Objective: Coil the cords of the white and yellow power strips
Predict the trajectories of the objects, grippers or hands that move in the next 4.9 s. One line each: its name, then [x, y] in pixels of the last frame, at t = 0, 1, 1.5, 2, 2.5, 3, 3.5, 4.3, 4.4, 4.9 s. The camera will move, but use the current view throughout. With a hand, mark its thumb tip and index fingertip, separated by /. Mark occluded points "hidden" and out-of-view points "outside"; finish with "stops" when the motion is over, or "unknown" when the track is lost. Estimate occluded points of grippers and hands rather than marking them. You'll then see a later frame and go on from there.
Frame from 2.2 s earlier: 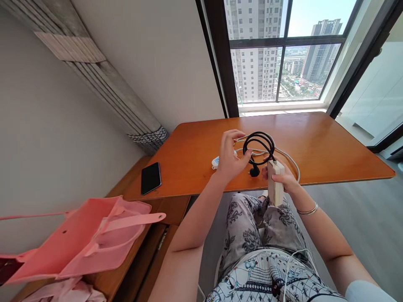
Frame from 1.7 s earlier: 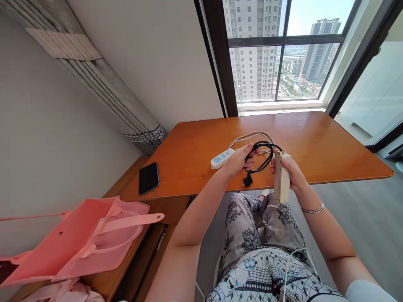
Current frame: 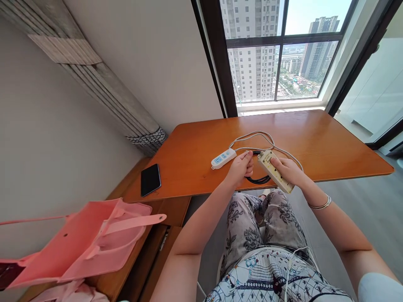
yellow power strip with black cord: [275, 171] [263, 171] [261, 168] [265, 163] [272, 166] [274, 164] [276, 163] [274, 166] [273, 166] [276, 163]
left hand: [256, 149]/[248, 160] [250, 155]/[244, 153] [249, 154]/[241, 155] [255, 153]/[246, 157] [263, 157]/[255, 160] [253, 151]/[253, 157] [253, 151]/[255, 155] [255, 149]/[254, 158] [256, 149]/[252, 159] [249, 149]/[256, 156]
right hand: [268, 158]/[274, 171] [288, 155]/[272, 161] [283, 168]/[276, 166] [285, 159]/[280, 154] [274, 168]/[278, 146] [277, 166]/[278, 145] [279, 164]/[280, 143] [278, 168]/[277, 147] [278, 168]/[277, 147] [282, 163]/[282, 143]

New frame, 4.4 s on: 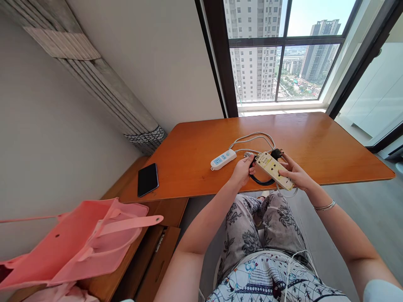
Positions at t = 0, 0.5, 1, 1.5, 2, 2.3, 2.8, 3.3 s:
yellow power strip with black cord: [275, 169] [278, 166] [311, 133] [309, 128] [306, 127] [308, 124] [310, 121] [313, 124]
left hand: [257, 151]/[253, 161] [250, 151]/[257, 158] [252, 160]/[253, 162] [252, 164]/[254, 165] [253, 167]/[254, 167] stops
right hand: [279, 171]/[278, 149] [284, 166]/[283, 146] [311, 135]/[320, 125] [309, 131]/[315, 121] [311, 127]/[309, 124] [299, 134]/[299, 132] [305, 134]/[303, 133] [300, 140]/[299, 137]

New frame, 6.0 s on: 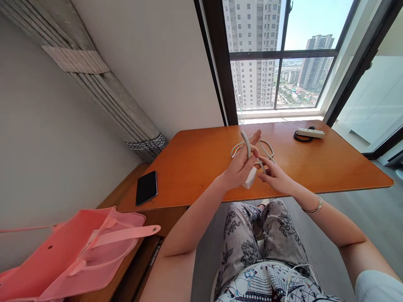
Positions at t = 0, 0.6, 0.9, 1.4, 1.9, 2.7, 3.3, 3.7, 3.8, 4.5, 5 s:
white power strip with blue sockets and pale cord: [250, 177] [246, 182] [248, 199] [245, 210] [245, 214] [247, 232] [251, 187] [247, 183] [247, 185] [254, 208] [248, 229]
left hand: [256, 156]/[258, 159] [261, 161]/[259, 163] [260, 164]/[263, 170] [271, 181]/[269, 188] [249, 165]/[252, 178] [239, 157]/[237, 176] [216, 144]/[226, 162] [230, 150]/[235, 164] [236, 153]/[240, 166] [257, 167]/[261, 181] [245, 172]/[244, 184]
right hand: [258, 175]/[253, 159] [264, 181]/[256, 177] [259, 176]/[254, 158] [260, 166]/[263, 169] [272, 162]/[261, 161] [275, 161]/[259, 163] [265, 191]/[259, 176] [272, 185]/[263, 178] [269, 187]/[261, 182] [254, 182]/[253, 161] [269, 168]/[262, 170]

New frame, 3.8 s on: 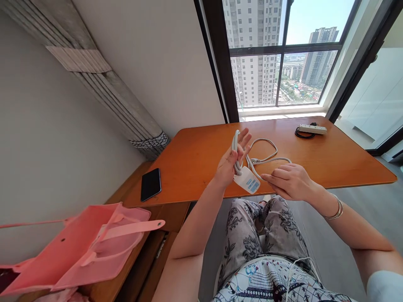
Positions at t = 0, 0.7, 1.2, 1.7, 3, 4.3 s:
white power strip with blue sockets and pale cord: [247, 180] [254, 203] [248, 223] [245, 220] [252, 209] [242, 182]
left hand: [236, 149]/[240, 162] [257, 163]/[261, 176] [245, 167]/[244, 180] [246, 160]/[242, 174] [243, 153]/[242, 168] [227, 154]/[235, 158]
right hand: [269, 182]/[262, 177] [254, 177]/[253, 157] [269, 163]/[262, 166] [268, 155]/[261, 163] [269, 161]/[262, 168] [264, 175]/[256, 173]

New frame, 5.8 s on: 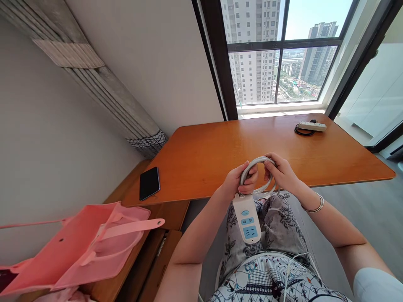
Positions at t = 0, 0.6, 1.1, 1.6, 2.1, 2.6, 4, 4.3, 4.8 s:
white power strip with blue sockets and pale cord: [247, 218] [248, 222] [250, 224] [256, 222] [259, 219] [258, 216] [259, 218] [257, 220] [258, 221]
left hand: [252, 160]/[247, 173] [254, 164]/[249, 175] [248, 160]/[246, 174] [241, 156]/[244, 169] [246, 160]/[247, 172] [247, 161]/[247, 176] [255, 166]/[257, 181] [255, 167]/[252, 181] [249, 164]/[245, 178]
right hand: [262, 161]/[260, 162] [261, 163]/[252, 160] [271, 177]/[259, 162] [281, 172]/[270, 170] [280, 165]/[271, 167] [282, 162]/[277, 175] [283, 164]/[277, 180] [277, 168]/[272, 177] [278, 173]/[266, 174]

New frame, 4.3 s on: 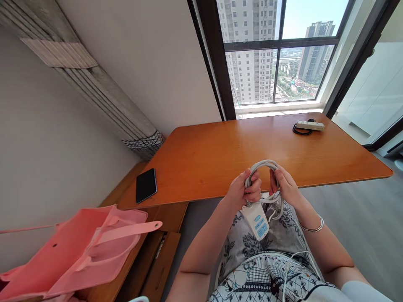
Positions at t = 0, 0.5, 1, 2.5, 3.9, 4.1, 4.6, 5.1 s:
white power strip with blue sockets and pale cord: [256, 221] [257, 222] [254, 217] [260, 182] [253, 219] [248, 217] [251, 209] [243, 205]
left hand: [253, 168]/[250, 182] [247, 164]/[243, 179] [245, 164]/[241, 179] [263, 174]/[262, 183] [245, 164]/[248, 177] [246, 163]/[257, 170] [246, 164]/[253, 171] [240, 164]/[246, 170]
right hand: [275, 168]/[270, 177] [276, 173]/[264, 174] [274, 178]/[267, 184] [259, 189]/[261, 197] [272, 166]/[266, 172] [272, 164]/[268, 171] [271, 168]/[262, 169] [278, 181]/[274, 181]

